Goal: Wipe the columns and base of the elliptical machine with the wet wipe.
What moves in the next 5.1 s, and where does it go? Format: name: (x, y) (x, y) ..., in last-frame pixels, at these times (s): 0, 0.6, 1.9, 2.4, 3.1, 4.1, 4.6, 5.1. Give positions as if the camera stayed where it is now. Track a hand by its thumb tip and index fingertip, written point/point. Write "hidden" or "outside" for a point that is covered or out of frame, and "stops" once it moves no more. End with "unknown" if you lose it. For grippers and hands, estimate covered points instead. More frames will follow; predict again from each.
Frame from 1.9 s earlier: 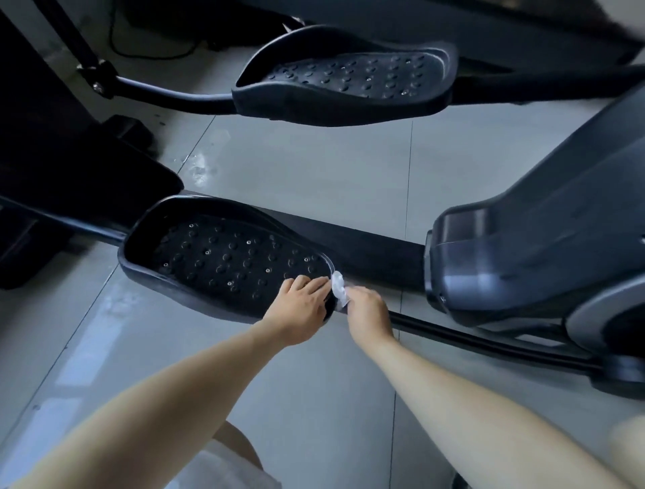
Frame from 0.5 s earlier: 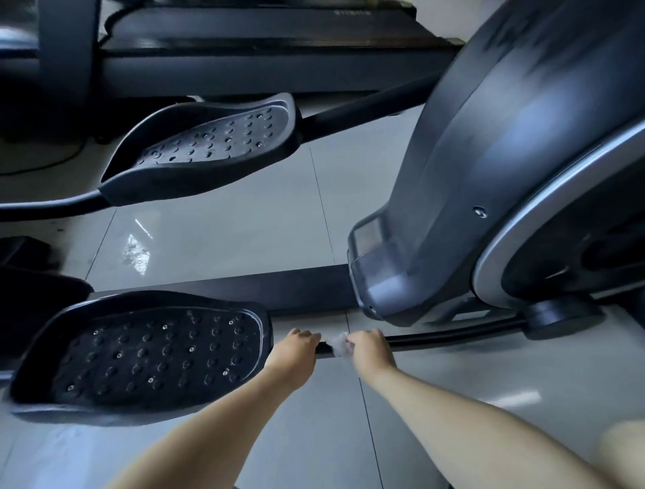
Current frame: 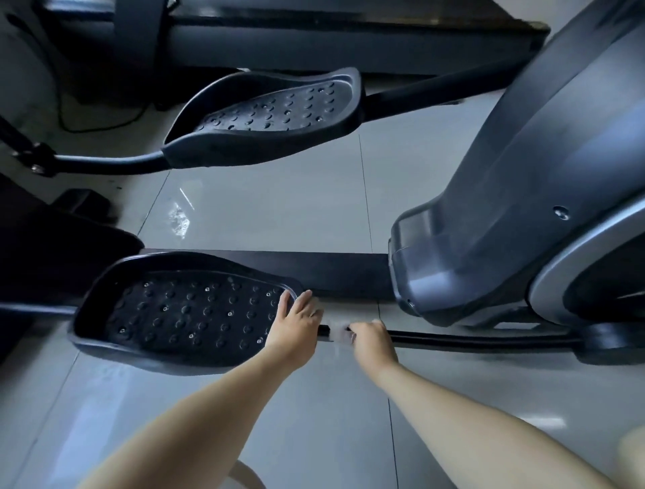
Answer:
white wet wipe: (341, 334) (329, 336) hidden (452, 352) (531, 352) (337, 327) (309, 357) (329, 350)
left hand: (308, 326)/(316, 308) (311, 328)/(315, 299) (322, 332)/(319, 331) (419, 338)/(416, 331) (432, 337)/(451, 323) (337, 328)/(345, 346) (314, 362)/(309, 352) (326, 348)/(322, 342)
right hand: (358, 338)/(356, 345) (339, 337)/(340, 342) (345, 338)/(338, 337) (467, 346)/(462, 350) (539, 343)/(544, 335) (344, 327)/(332, 327) (342, 328)/(328, 320) (349, 333)/(345, 331)

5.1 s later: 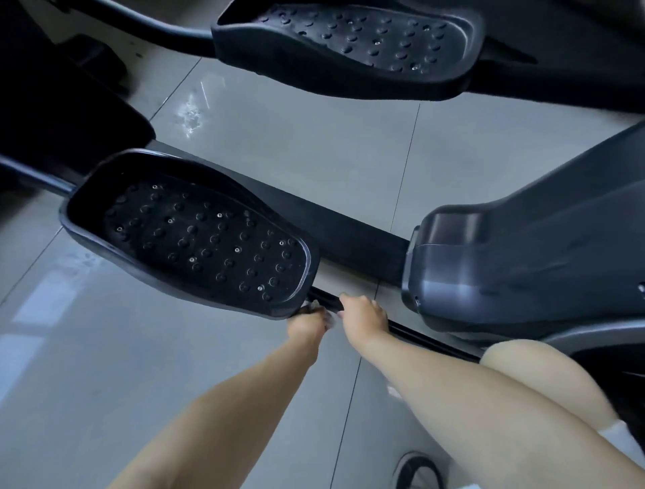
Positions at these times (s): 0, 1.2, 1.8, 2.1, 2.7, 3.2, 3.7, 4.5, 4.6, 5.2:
white wet wipe: (324, 316) (374, 302) (438, 317) (450, 316) (487, 328) (490, 330) (564, 330) (538, 310) (527, 313) (585, 318)
left hand: (321, 313)/(321, 307) (375, 297)/(384, 304) (435, 315)/(444, 337) (457, 320)/(442, 318) (493, 331)/(489, 334) (494, 334)/(494, 336) (570, 329)/(567, 334) (557, 335)/(538, 302) (545, 338)/(527, 303) (605, 333)/(591, 298)
right hand: (351, 309)/(347, 305) (393, 324)/(386, 326) (473, 357)/(456, 359) (513, 350)/(490, 334) (582, 352)/(583, 361) (576, 337)/(574, 360) (581, 337)/(575, 371) (624, 335)/(584, 351) (621, 336)/(586, 354) outside

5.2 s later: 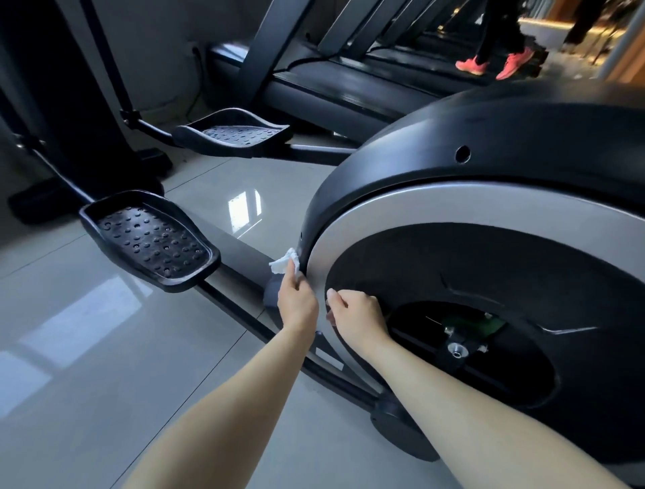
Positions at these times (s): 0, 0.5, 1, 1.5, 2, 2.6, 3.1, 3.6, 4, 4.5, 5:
white wet wipe: (285, 262) (309, 223) (353, 273) (350, 284) (348, 304) (333, 309) (338, 281) (485, 259) (551, 277) (565, 287) (636, 274)
left hand: (301, 276)/(296, 254) (318, 254)/(314, 221) (373, 304)/(365, 264) (383, 308)/(361, 278) (393, 314)/(383, 315) (362, 310)/(351, 298) (362, 310)/(342, 270) (475, 298)/(497, 261) (533, 307)/(558, 293) (534, 316)/(557, 295) (610, 306)/(639, 261)
right hand: (333, 291)/(337, 319) (355, 298)/(354, 317) (387, 309)/(384, 322) (390, 319)/(391, 337) (390, 311)/(392, 330) (389, 314)/(404, 340) (409, 301)/(410, 330) (484, 301)/(458, 297) (518, 317)/(488, 308) (540, 325)/(514, 378) outside

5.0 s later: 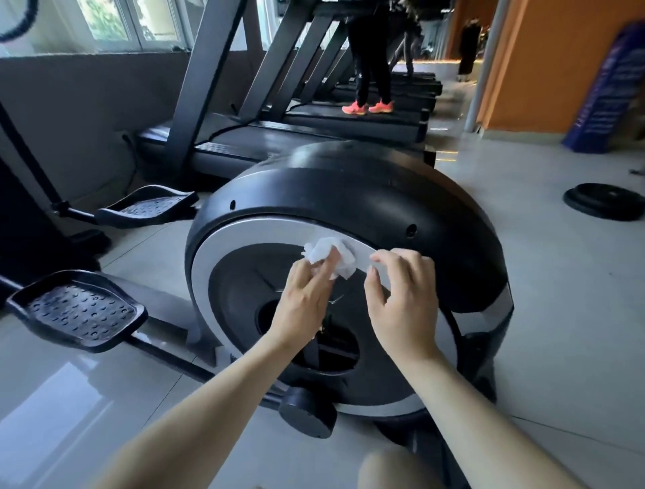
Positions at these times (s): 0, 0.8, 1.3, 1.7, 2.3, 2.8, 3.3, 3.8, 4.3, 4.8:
white wet wipe: (331, 255) (284, 177) (313, 157) (413, 171) (421, 174) (395, 175) (250, 167) (447, 191) (502, 245) (539, 309)
left hand: (324, 276)/(329, 247) (284, 205)/(295, 184) (316, 190)/(323, 171) (405, 207)/(412, 198) (409, 201)/(415, 195) (379, 210)/(389, 193) (258, 190)/(264, 182) (431, 238)/(442, 219) (470, 281)/(487, 278) (506, 327)/(541, 328)
right hand: (380, 266)/(378, 256) (397, 209)/(400, 203) (413, 201)/(401, 190) (439, 198)/(425, 185) (446, 210)/(434, 194) (430, 205)/(421, 197) (419, 204)/(412, 196) (462, 223)/(452, 206) (495, 264)/(473, 268) (521, 327)/(520, 332)

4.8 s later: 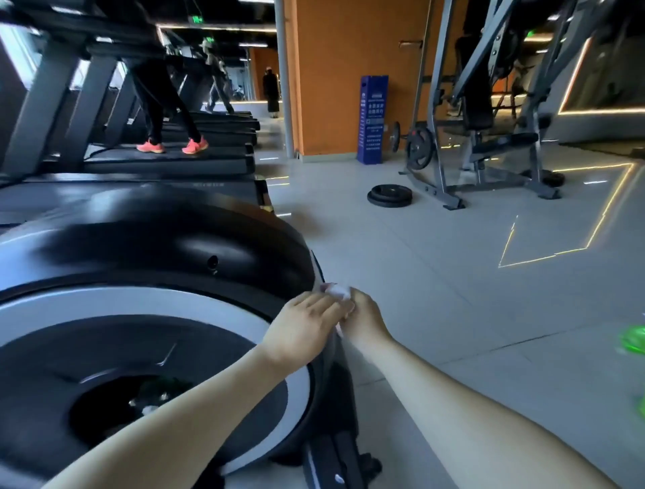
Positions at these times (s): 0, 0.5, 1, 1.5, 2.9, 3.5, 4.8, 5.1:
white wet wipe: (338, 294) (325, 440) (317, 453) (317, 457) (321, 454) (301, 455) (306, 474) outside
left hand: (322, 319)/(343, 308) (323, 452)/(336, 455) (317, 479)/(328, 458) (313, 488)/(321, 453) outside/(322, 450) (317, 469)/(308, 453) (319, 472)/(311, 470) outside
right hand: (330, 314)/(334, 318) (363, 441)/(352, 439) (358, 471)/(345, 453) (363, 482)/(348, 461) (356, 478)/(343, 454) (351, 487)/(341, 475) outside/(334, 469) outside/(333, 469)

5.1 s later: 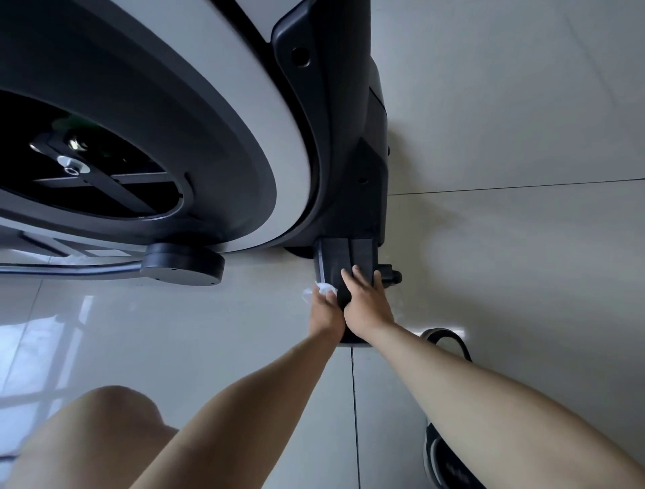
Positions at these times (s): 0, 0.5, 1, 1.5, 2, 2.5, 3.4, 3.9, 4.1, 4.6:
white wet wipe: (321, 292) (327, 321) (334, 266) (350, 254) (346, 261) (371, 249) (361, 252) (353, 244) (379, 255) (376, 270)
left hand: (325, 291)/(314, 284) (318, 336)/(325, 337) (346, 295)/(340, 264) (344, 280)/(341, 253) (342, 288)/(346, 253) (337, 286)/(355, 247) (342, 293)/(338, 255) (344, 296)/(342, 253) (336, 303)/(352, 254) (346, 307)/(353, 264)
right hand: (358, 300)/(345, 267) (354, 313)/(345, 293) (341, 276)/(336, 269) (371, 257)/(362, 254) (362, 279)/(360, 289) (387, 278)/(378, 256) (349, 264)/(357, 272) (370, 262)/(355, 244) (383, 284)/(369, 278) (374, 291)/(366, 290)

